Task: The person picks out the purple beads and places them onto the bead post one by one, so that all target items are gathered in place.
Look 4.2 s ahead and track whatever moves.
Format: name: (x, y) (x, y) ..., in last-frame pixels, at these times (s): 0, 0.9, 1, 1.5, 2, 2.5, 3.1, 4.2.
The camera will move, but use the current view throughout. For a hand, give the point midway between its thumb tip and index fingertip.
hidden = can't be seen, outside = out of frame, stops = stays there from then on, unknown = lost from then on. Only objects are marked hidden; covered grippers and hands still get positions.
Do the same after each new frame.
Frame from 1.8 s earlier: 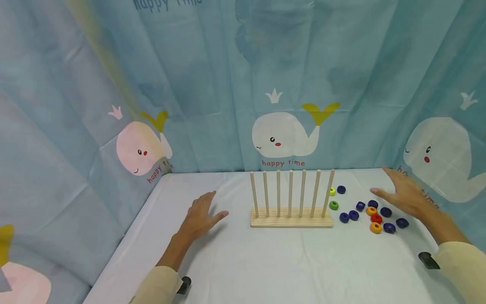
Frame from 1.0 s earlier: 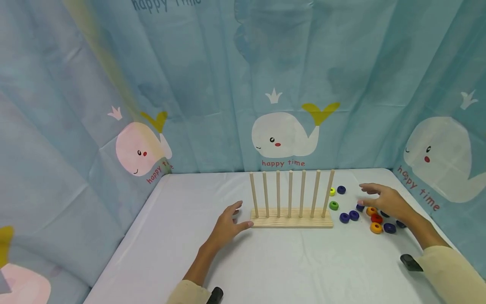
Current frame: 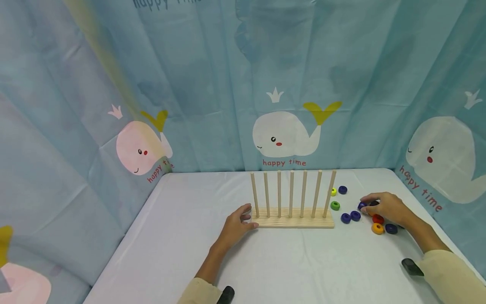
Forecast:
purple bead: (362, 205) (362, 196) (362, 195) (362, 189) (359, 184) (357, 178) (353, 171) (324, 168)
right hand: (360, 208) (359, 198) (360, 196) (358, 190) (356, 186) (354, 181) (350, 173) (320, 172)

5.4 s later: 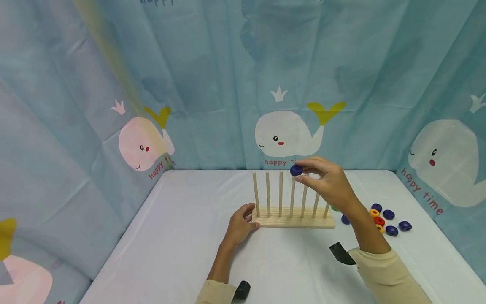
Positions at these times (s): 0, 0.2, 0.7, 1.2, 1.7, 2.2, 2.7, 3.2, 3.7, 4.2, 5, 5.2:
purple bead: (296, 170) (293, 171) (283, 169) (275, 169) (268, 169) (260, 169) (255, 170) (251, 169) (255, 212) stops
right hand: (293, 173) (290, 173) (280, 173) (271, 172) (264, 172) (257, 171) (253, 172) (250, 173) (251, 173) (266, 168) (309, 168) (320, 169)

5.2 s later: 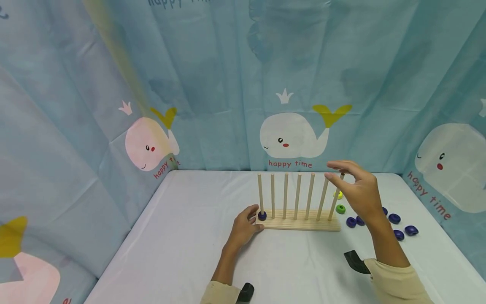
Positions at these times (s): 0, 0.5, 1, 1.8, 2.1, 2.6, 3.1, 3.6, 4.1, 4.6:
right hand: (325, 171) (348, 174) (358, 177) (362, 187) (361, 192) (354, 200) (348, 209) (347, 218) stops

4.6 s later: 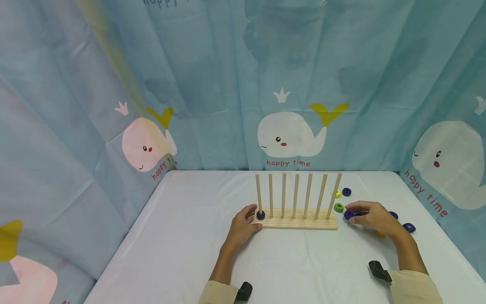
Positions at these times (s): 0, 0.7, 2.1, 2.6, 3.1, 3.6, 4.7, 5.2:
purple bead: (349, 215) (353, 201) (356, 185) (357, 180) (351, 170) (333, 167) (296, 168) (284, 170)
right hand: (345, 217) (351, 200) (356, 186) (356, 182) (349, 173) (331, 169) (293, 170) (281, 171)

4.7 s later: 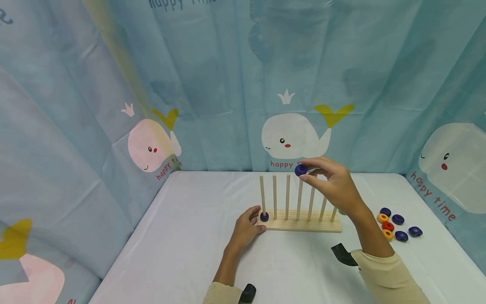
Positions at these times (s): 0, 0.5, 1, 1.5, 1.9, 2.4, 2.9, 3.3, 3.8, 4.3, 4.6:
purple bead: (301, 170) (288, 172) (278, 171) (271, 172) (267, 173) (264, 173) (261, 177) (264, 213) stops
right hand: (298, 172) (285, 173) (275, 172) (268, 173) (263, 174) (259, 174) (258, 175) (262, 174) (273, 174) (289, 176) (299, 176)

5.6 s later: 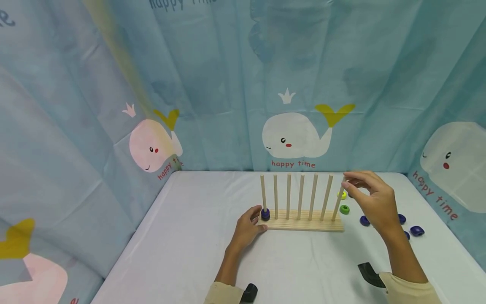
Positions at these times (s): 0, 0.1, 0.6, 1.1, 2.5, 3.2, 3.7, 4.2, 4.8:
purple bead: (364, 221) (364, 221) (364, 221) (364, 221) (364, 221) (359, 221) (358, 220) (357, 219) (359, 209)
right hand: (342, 182) (346, 181) (356, 181) (357, 188) (356, 210) (355, 216) (354, 218) (354, 217) (354, 208)

